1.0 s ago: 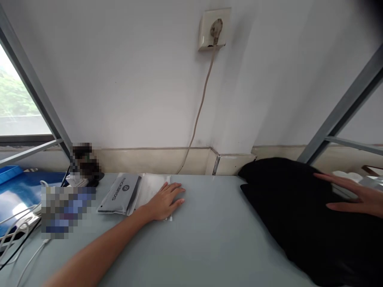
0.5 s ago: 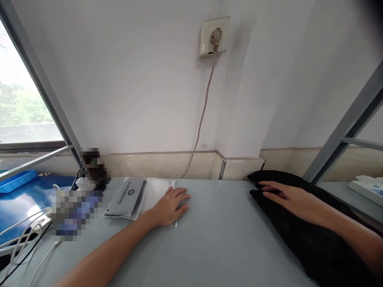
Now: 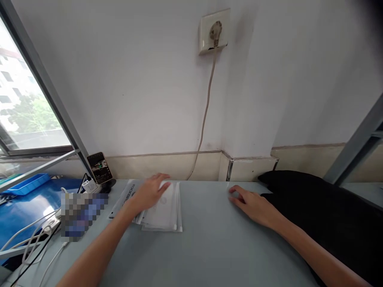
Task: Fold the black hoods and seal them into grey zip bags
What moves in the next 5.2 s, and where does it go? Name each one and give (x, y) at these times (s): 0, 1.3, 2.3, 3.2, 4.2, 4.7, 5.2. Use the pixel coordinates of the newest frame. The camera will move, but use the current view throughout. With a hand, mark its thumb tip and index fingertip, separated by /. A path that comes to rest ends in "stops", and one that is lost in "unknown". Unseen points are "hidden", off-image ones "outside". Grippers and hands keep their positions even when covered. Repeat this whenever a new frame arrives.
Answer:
grey ROCKBROS zip bag: (126, 199) (192, 238) (199, 249) (193, 239) (188, 234) (191, 244) (197, 216)
black hood: hidden (207, 226) (221, 244) (212, 231) (208, 227) (212, 233) (218, 214)
left hand: (168, 184)/(171, 178) (185, 197)/(183, 198) (199, 209)/(195, 218) (186, 195)/(182, 203) (181, 191)/(181, 199) (191, 199)/(192, 206) (191, 196)/(195, 208)
right hand: (233, 196)/(230, 196) (219, 204)/(216, 206) (201, 213)/(207, 224) (200, 212)/(209, 226) (203, 211)/(197, 217) (202, 251)/(205, 248) (208, 207)/(204, 209)

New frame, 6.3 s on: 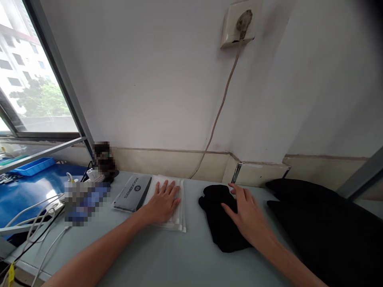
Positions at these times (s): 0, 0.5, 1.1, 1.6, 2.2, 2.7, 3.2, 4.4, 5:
black hood: (226, 218) (217, 211) (225, 241) (222, 237) (226, 230) (231, 237) (239, 250) (245, 250) (237, 248)
left hand: (181, 199)/(180, 188) (186, 204)/(189, 190) (185, 204)/(189, 190) (180, 210)/(204, 202) (188, 223)/(195, 231) (211, 251)/(220, 255) (213, 258)/(219, 267) (223, 251)/(231, 249) (206, 192)/(201, 190)
right hand: (224, 199)/(226, 188) (217, 208)/(211, 205) (220, 213)/(217, 211) (215, 236)/(209, 234) (269, 183)/(264, 174) (231, 206)/(230, 211) (226, 211)/(225, 217) (236, 202)/(241, 198) (247, 204)/(253, 206)

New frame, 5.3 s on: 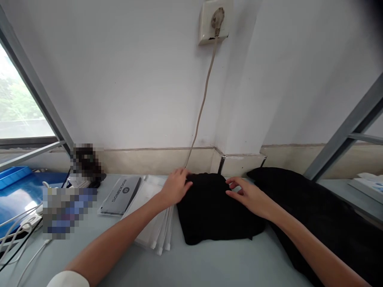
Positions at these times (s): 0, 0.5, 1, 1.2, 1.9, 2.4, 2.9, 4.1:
grey ROCKBROS zip bag: (151, 211) (151, 211) (151, 211) (151, 211) (151, 211) (145, 212) (146, 208) (147, 198)
black hood: (217, 209) (211, 207) (218, 224) (221, 227) (216, 221) stops
stack of empty frosted zip bags: (157, 229) (157, 229) (157, 229) (157, 229) (157, 229) (157, 229) (151, 217) (150, 204)
left hand: (192, 186)/(193, 177) (197, 231)/(200, 229) outside/(221, 274) (209, 255)/(215, 244) (172, 209)/(169, 187) (164, 182)/(164, 177) (162, 175)/(162, 180) (174, 196)/(172, 180)
right hand: (228, 190)/(228, 185) (250, 219)/(240, 214) (260, 228)/(255, 223) (221, 202)/(213, 197) (215, 205)/(216, 201) (215, 205)/(215, 199) (152, 276)/(147, 259) (213, 201)/(217, 186)

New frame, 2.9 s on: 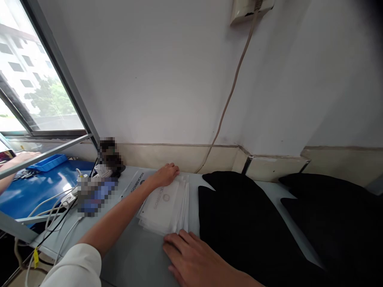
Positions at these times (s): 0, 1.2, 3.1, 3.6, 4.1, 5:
grey ROCKBROS zip bag: (165, 203) (164, 193) stops
black hood: (248, 227) (248, 227) (240, 225) (245, 233) (241, 236) (238, 229)
stack of empty frosted zip bags: (171, 213) (171, 201) stops
left hand: (179, 171)/(178, 176) (191, 194)/(189, 177) (224, 252)/(222, 219) (224, 276)/(225, 220) (224, 232)/(222, 218) (222, 227)/(211, 197)
right hand: (169, 266)/(163, 249) (234, 204)/(240, 187) unknown

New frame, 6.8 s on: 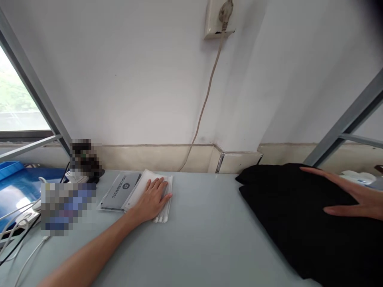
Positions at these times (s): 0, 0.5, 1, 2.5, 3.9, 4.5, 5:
black hood: (247, 216) (287, 199) stops
grey ROCKBROS zip bag: (118, 191) (118, 191) (118, 191) (146, 187) (183, 225) (183, 229) (195, 231)
black hood: hidden hidden hidden (154, 188) (195, 211) (198, 224) (207, 226)
left hand: (171, 194)/(169, 184) (172, 195)/(169, 184) (155, 178)/(157, 172) (144, 164)/(142, 155) (169, 181)/(162, 190) (171, 184)/(167, 193) (178, 184)/(177, 191)

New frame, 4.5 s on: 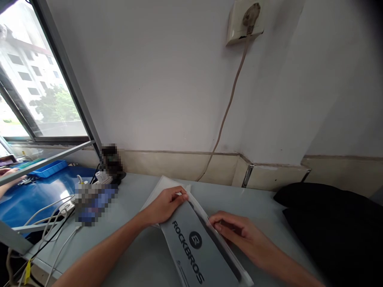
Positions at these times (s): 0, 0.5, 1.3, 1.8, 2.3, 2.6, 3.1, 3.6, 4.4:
grey ROCKBROS zip bag: (200, 246) (215, 251) (188, 195) (168, 202) (179, 206) (177, 206) (146, 195) (143, 196) (143, 196)
black hood: (218, 243) (230, 249) (239, 192) (227, 215) (218, 228) (217, 229) (222, 222) (202, 214) (223, 255)
stack of empty frosted zip bags: (160, 199) (160, 199) (160, 199) (160, 199) (178, 215) (178, 213) (149, 199) stops
left hand: (189, 193)/(184, 202) (196, 195)/(194, 201) (178, 178)/(178, 183) (163, 191)/(155, 191) (177, 188)/(167, 183) (175, 195)/(170, 189) (139, 192)/(138, 176) (157, 183)/(165, 169) (185, 211)/(203, 216)
right hand: (212, 220)/(208, 229) (211, 250)/(210, 251) (238, 196)/(233, 189) (229, 208)/(224, 203) (217, 220)/(209, 204) (217, 224)/(208, 207) (228, 208)/(228, 193) (205, 238)/(196, 223) (207, 245)/(204, 235)

